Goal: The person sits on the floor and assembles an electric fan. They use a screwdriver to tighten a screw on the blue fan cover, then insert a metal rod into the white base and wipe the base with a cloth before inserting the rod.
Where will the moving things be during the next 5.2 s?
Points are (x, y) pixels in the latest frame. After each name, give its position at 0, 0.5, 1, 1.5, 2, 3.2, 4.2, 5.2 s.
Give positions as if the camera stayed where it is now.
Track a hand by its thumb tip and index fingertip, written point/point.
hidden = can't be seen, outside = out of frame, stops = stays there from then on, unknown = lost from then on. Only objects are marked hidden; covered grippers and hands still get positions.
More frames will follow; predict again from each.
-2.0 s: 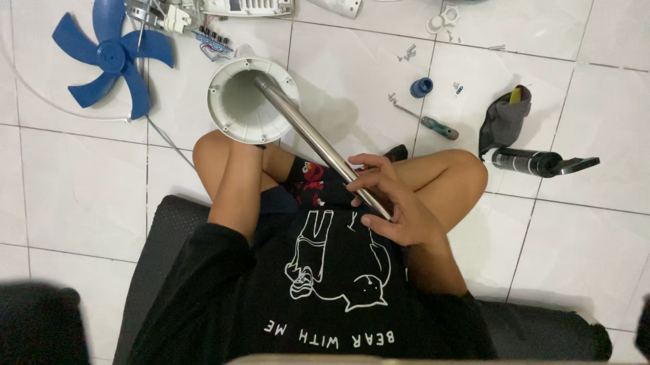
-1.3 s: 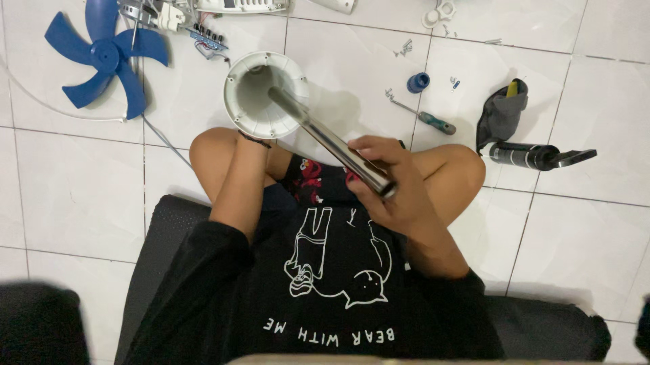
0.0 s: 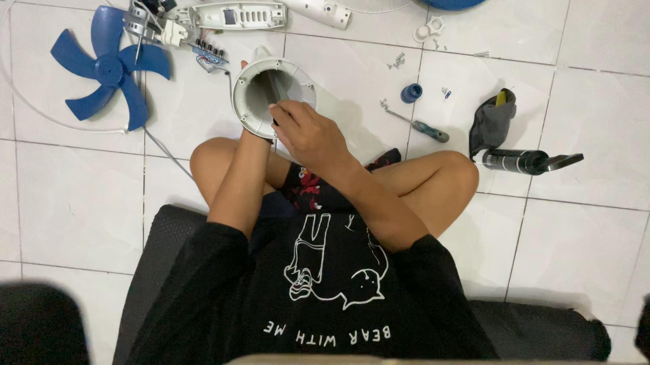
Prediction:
white plastic fan stand column: (269, 94) (268, 94) (273, 94) (273, 95) (268, 81) (257, 67) (291, 102) (316, 106)
shiny metal rod: (276, 96) (282, 92) (274, 96) (280, 93) (292, 95) outside (392, 68) (438, 39)
left hand: (238, 64)/(272, 64) (239, 63)/(273, 64) (241, 64)/(276, 61) (243, 68)/(272, 69) (239, 59)/(277, 57) (280, 73)/(248, 46) (308, 113)/(297, 80) (327, 118)/(313, 87)
right hand: (275, 127)/(272, 107) (282, 123)/(279, 102) (282, 124)/(268, 107) (281, 113)/(277, 93) (311, 74)/(308, 48) (342, 47)/(342, 41) (439, 52)/(421, 34) outside/(423, 42)

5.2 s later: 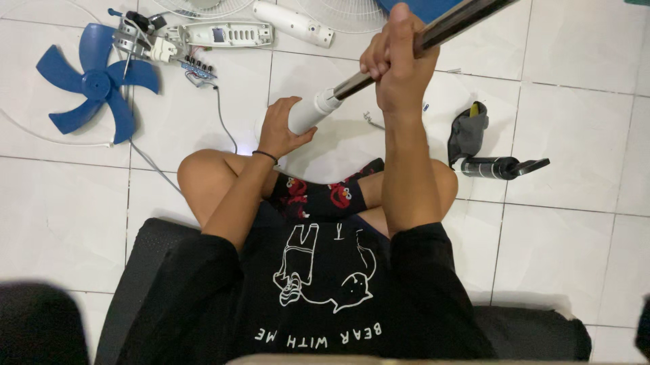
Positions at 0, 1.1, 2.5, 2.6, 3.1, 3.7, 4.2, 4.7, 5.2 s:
white plastic fan stand column: (304, 117) (307, 105) (310, 105) (310, 106) (306, 103) stops
shiny metal rod: (411, 49) (289, 43) (295, 57) (292, 57) (291, 51) (304, 48) stops
blue ribbed plastic collar: (395, 104) (395, 104) (395, 104) (401, 105) (411, 66) (354, 111) (349, 117) (350, 113) (334, 108)
gray and yellow cloth: (468, 132) (468, 132) (468, 132) (468, 132) (468, 132) (468, 132) (473, 123) (468, 124) (490, 121)
left hand: (314, 129)/(301, 99) (315, 106)/(301, 75) (317, 108)/(305, 80) (315, 108)/(303, 79) (313, 107)/(299, 75) (335, 130)/(330, 101) (317, 120)/(326, 117) (319, 119)/(325, 115) (309, 113)/(315, 110)
right hand: (409, 13)/(399, 52) outside (392, 114)/(412, 94) (391, 118)/(404, 100) (424, 67)/(391, 59) (345, 132)/(348, 97) (462, 127)/(480, 121) (475, 119)/(485, 121) (505, 115)/(507, 123)

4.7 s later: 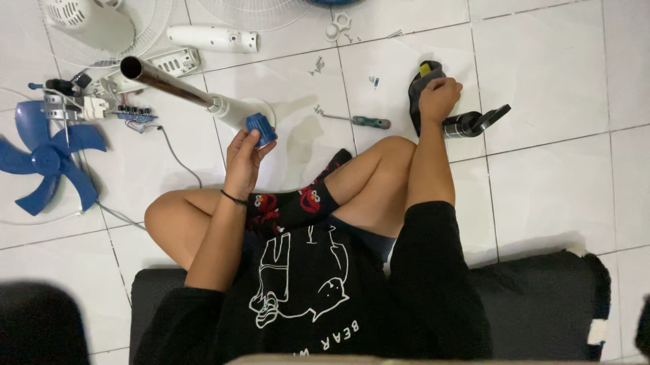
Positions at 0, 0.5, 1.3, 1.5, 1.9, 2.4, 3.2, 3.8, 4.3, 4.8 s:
blue ribbed plastic collar: (261, 130) (249, 128) (221, 149) (220, 150) (201, 155) (209, 152) (231, 172) (227, 164) (233, 169) (238, 160)
gray and yellow cloth: (425, 87) (436, 83) (227, 187) (227, 183) (227, 172) (229, 174) (255, 162) (230, 140) (235, 170) (233, 154)
left hand: (254, 132)/(262, 125) (242, 130)/(250, 123) (202, 149)/(222, 141) (206, 154)/(215, 141) (202, 158)/(191, 153) (188, 156)/(205, 141) (238, 188)/(221, 155) (233, 182)/(219, 150) (216, 167)/(233, 158) (224, 162)/(238, 153)
right hand: (430, 80)/(442, 79) (451, 72)/(456, 80) (255, 179)/(240, 159) (251, 170)/(249, 146) (248, 177)/(253, 162) (260, 176)/(258, 164) (245, 192)/(252, 201) (241, 177)/(237, 166) (237, 187)/(240, 174) (251, 174)/(243, 164)

